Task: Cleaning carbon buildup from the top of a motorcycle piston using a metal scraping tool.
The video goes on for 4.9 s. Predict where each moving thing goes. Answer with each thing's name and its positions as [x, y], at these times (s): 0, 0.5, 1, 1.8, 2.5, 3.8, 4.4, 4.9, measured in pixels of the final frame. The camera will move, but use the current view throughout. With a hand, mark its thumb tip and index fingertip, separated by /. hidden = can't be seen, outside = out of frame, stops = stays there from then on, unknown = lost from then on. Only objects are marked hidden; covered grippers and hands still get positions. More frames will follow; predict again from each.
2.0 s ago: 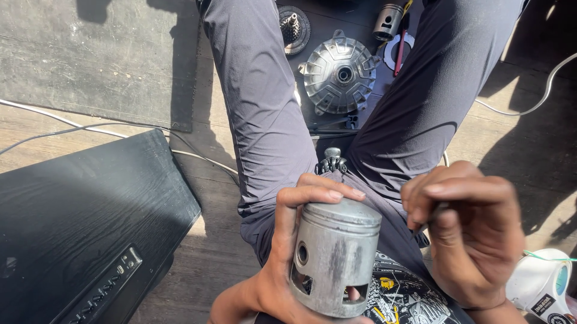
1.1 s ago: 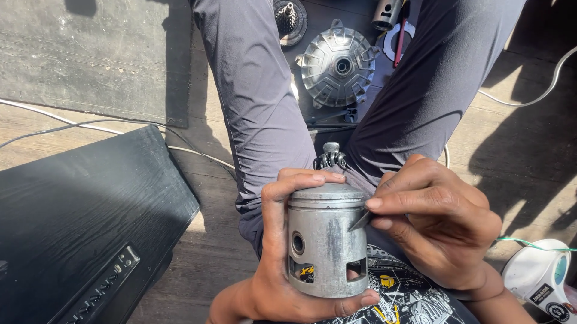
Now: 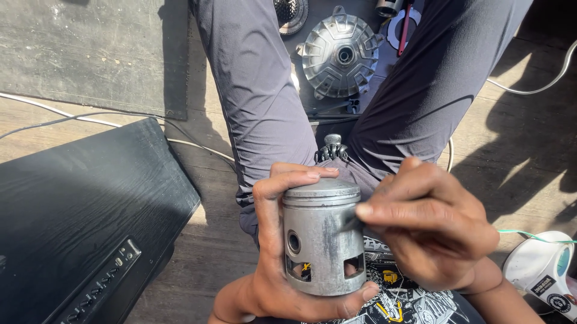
scuffed metal piston with rectangular ports: [324, 238] [322, 239] [329, 245] [331, 242] [314, 217] [318, 192] [318, 198] [316, 206]
small flat dark scraper: [352, 221] [344, 240] [355, 224] [355, 211] [353, 186] [334, 207] [336, 179] [328, 206]
left hand: [368, 282]/[311, 172] [364, 282]/[310, 173] [368, 290]/[321, 181] [370, 291]/[320, 179] [356, 258]/[305, 160] [336, 186]/[315, 154] [331, 203]/[317, 150] [355, 252]/[312, 151]
right hand: [373, 219]/[368, 210] [366, 230]/[358, 231] [375, 219]/[372, 217] [365, 208]/[371, 203] [354, 197]/[367, 161] [343, 209]/[339, 192] [356, 181]/[344, 169] [347, 205]/[336, 196]

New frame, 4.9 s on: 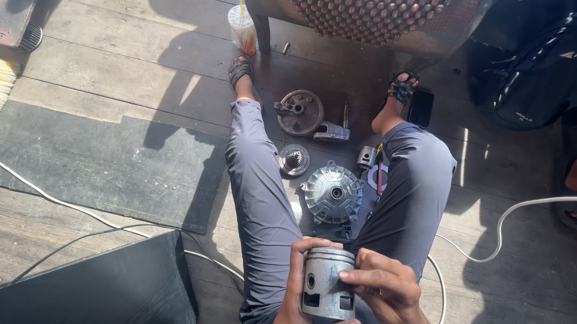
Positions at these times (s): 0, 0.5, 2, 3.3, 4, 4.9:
scuffed metal piston with rectangular ports: [329, 283] [333, 279] [336, 110] [343, 114] [343, 114] [349, 273]
small flat dark scraper: [337, 285] [349, 256] hidden [355, 118] [364, 97] [376, 262]
left hand: [359, 319]/[326, 242] [363, 316]/[329, 236] [360, 161]/[332, 70] [368, 163]/[339, 76] [372, 161]/[347, 75] outside/[352, 229]
right hand: [351, 286]/[343, 277] [362, 259]/[355, 249] [367, 133]/[352, 117] [370, 118]/[363, 110] [379, 99]/[376, 90] [395, 260]/[389, 256]

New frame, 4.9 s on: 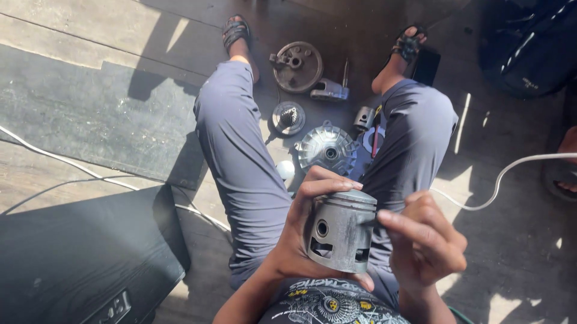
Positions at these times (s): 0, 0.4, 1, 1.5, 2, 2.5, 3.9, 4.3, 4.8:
scuffed metal piston with rectangular ports: [342, 230] [342, 260] [340, 262] [344, 262] [348, 270] [349, 267] [352, 264] [348, 262] [345, 258]
small flat dark scraper: [370, 222] hidden hidden hidden [368, 245] [357, 276] [371, 258] [364, 258] [359, 249]
left hand: [368, 284]/[348, 186] [369, 319]/[347, 214] [356, 296]/[345, 218] [370, 310]/[348, 215] [365, 313]/[356, 225] [371, 313]/[356, 224] outside/[360, 221] [372, 322]/[355, 217] [371, 320]/[350, 213]
right hand: [388, 221]/[383, 216] [390, 253]/[376, 249] [374, 253]/[365, 246] [375, 250]/[367, 243] [389, 246]/[382, 240] [372, 277]/[366, 271] [390, 260]/[383, 254] [384, 259]/[373, 255] [374, 249]/[369, 244]

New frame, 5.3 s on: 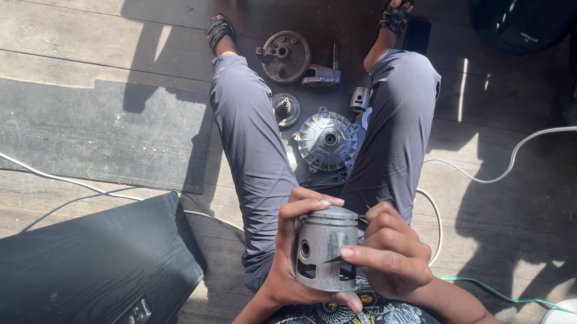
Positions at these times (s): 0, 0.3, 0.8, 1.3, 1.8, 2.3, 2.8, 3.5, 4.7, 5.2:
scuffed metal piston with rectangular ports: [327, 248] [328, 246] [325, 244] [324, 233] [279, 127] [283, 127] [282, 127] [287, 138] stops
smooth silver piston with a logo: [291, 160] [291, 160] [291, 160] [291, 160] [291, 160] [291, 160] [290, 153] [288, 146] [314, 239] [351, 247]
small flat dark scraper: [335, 258] [336, 254] [342, 240] [363, 219] [419, 112] [411, 124] [405, 130] [390, 121] [367, 122] [360, 123]
left hand: [359, 307]/[323, 204] [361, 306]/[325, 202] [361, 304]/[323, 201] [362, 294]/[320, 194] [305, 162]/[271, 138] [299, 140]/[275, 135] [291, 152]/[275, 141] [296, 168]/[280, 155] [292, 209]/[356, 175] [318, 235]/[370, 200]
right hand: [351, 256]/[344, 251] [353, 252]/[343, 248] [361, 236]/[349, 233] [388, 224]/[377, 213] [418, 130]/[432, 98] [408, 136]/[418, 123] [404, 142]/[413, 130] [389, 133]/[397, 119] [371, 138]/[374, 121] [363, 138]/[367, 123]

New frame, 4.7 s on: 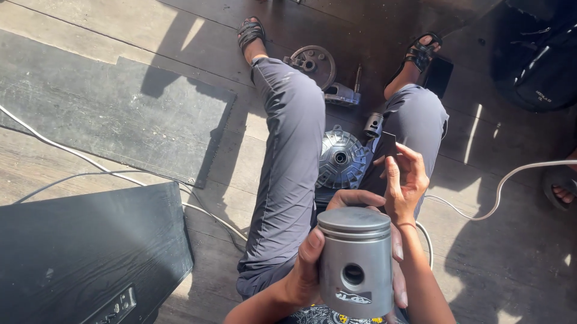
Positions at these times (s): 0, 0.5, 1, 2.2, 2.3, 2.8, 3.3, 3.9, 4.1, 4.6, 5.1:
smooth silver piston with a logo: [355, 262] [375, 272] [382, 272] [385, 268] [387, 268] [388, 269] [384, 264] [377, 267] [371, 268] [371, 270] [368, 272]
small flat dark scraper: [388, 145] [381, 145] [385, 148] [396, 159] [395, 161] [393, 165] [402, 164] [429, 235] [447, 263] [393, 275] [385, 281]
left hand: [318, 222]/[380, 199] [348, 255]/[391, 226] [363, 271]/[400, 231] [392, 290]/[397, 219] [396, 290]/[397, 219] [397, 299]/[398, 220] [401, 292]/[391, 216] [373, 280]/[396, 226] [358, 279]/[395, 232] [366, 280]/[394, 230] [364, 286]/[386, 229]
right hand: [389, 160]/[395, 145] [381, 159]/[388, 146] [385, 163]/[393, 149] [395, 172]/[403, 159] [395, 174]/[401, 161] [392, 180]/[401, 165] [401, 179]/[413, 163] [435, 247]/[442, 225] [453, 270]/[465, 249] [413, 279]/[408, 275] [393, 277]/[393, 280]

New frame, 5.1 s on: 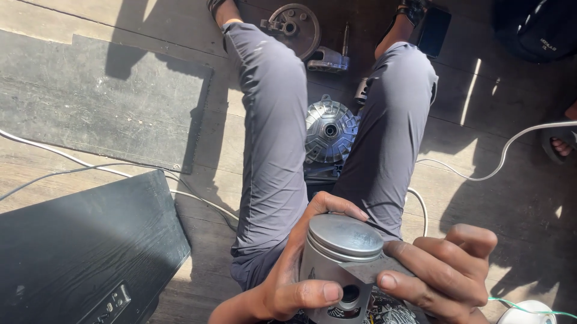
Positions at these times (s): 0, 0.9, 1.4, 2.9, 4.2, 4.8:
smooth silver piston with a logo: [340, 267] [331, 269] [323, 269] [323, 274] [329, 274] [337, 278]
small flat dark scraper: [365, 270] [359, 273] [344, 262] [344, 265] [368, 261] [377, 273]
left hand: [329, 291]/[360, 218] [318, 293]/[353, 221] [310, 286]/[346, 217] [310, 290]/[341, 223] [316, 298]/[348, 215] [354, 317]/[352, 225]
right hand: [374, 265]/[373, 269] [364, 274]/[363, 274] [371, 263]/[351, 261] [365, 267]/[346, 261] [383, 263]/[387, 259] [386, 282]/[391, 278]

